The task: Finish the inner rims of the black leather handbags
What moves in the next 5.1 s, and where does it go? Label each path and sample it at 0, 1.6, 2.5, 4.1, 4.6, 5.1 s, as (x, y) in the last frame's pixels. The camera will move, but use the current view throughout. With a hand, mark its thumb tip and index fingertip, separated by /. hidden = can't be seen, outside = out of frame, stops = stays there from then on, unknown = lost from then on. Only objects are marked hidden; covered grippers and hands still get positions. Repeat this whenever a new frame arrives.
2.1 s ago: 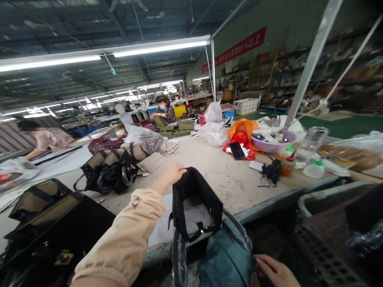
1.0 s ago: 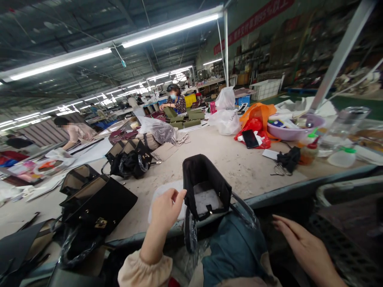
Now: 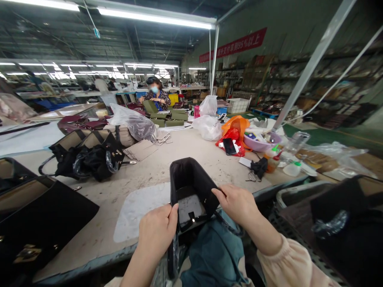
black leather handbag: (193, 191) hidden (192, 195) (191, 201) (192, 206) (177, 187)

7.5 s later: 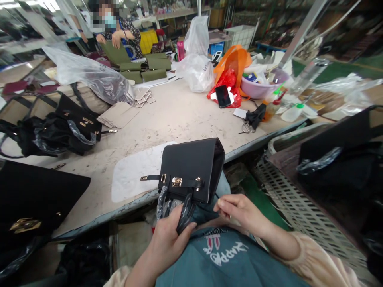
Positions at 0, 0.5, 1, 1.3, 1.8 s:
black leather handbag: (190, 171) (195, 176) (193, 175) (195, 179) (233, 160)
left hand: (191, 225)/(191, 206) (194, 229)/(199, 206) (184, 221)/(185, 207) (167, 213)/(172, 211) (215, 237)/(210, 225)
right hand: (218, 201)/(215, 213) (221, 207)/(210, 208) (215, 203)/(212, 189) (215, 204)/(211, 189) (226, 196)/(220, 190)

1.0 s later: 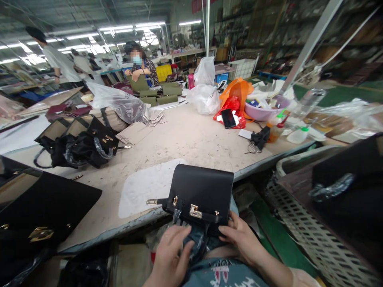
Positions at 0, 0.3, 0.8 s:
black leather handbag: (199, 194) (201, 198) (239, 181)
left hand: (189, 244)/(191, 229) (172, 233)/(177, 231) (222, 263)/(216, 251)
right hand: (221, 226)/(218, 210) (222, 227)/(218, 210) (234, 220)/(228, 212)

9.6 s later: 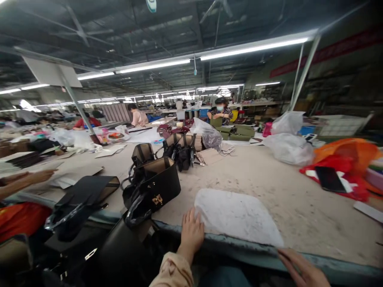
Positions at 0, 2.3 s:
black leather handbag with gold clasp: (186, 152) (247, 112)
left hand: (201, 224)/(200, 213) (226, 118)/(230, 118)
right hand: (284, 254)/(278, 240) (298, 154)/(291, 141)

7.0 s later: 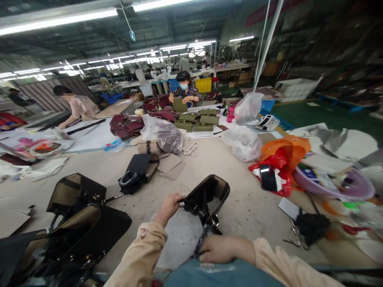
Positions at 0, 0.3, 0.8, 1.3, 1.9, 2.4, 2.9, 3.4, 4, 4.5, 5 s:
black leather handbag with gold clasp: (206, 203) (204, 202) (207, 201) (208, 198) (209, 198) (209, 197) (206, 198) (204, 197) (200, 197) stops
left hand: (179, 204)/(186, 202) (178, 211)/(184, 199) (190, 205)/(188, 195) (190, 203)/(189, 196) (189, 198)/(190, 197) (188, 198)/(189, 196) (187, 196)/(187, 196) (186, 194)/(187, 195) (185, 190)/(184, 193) stops

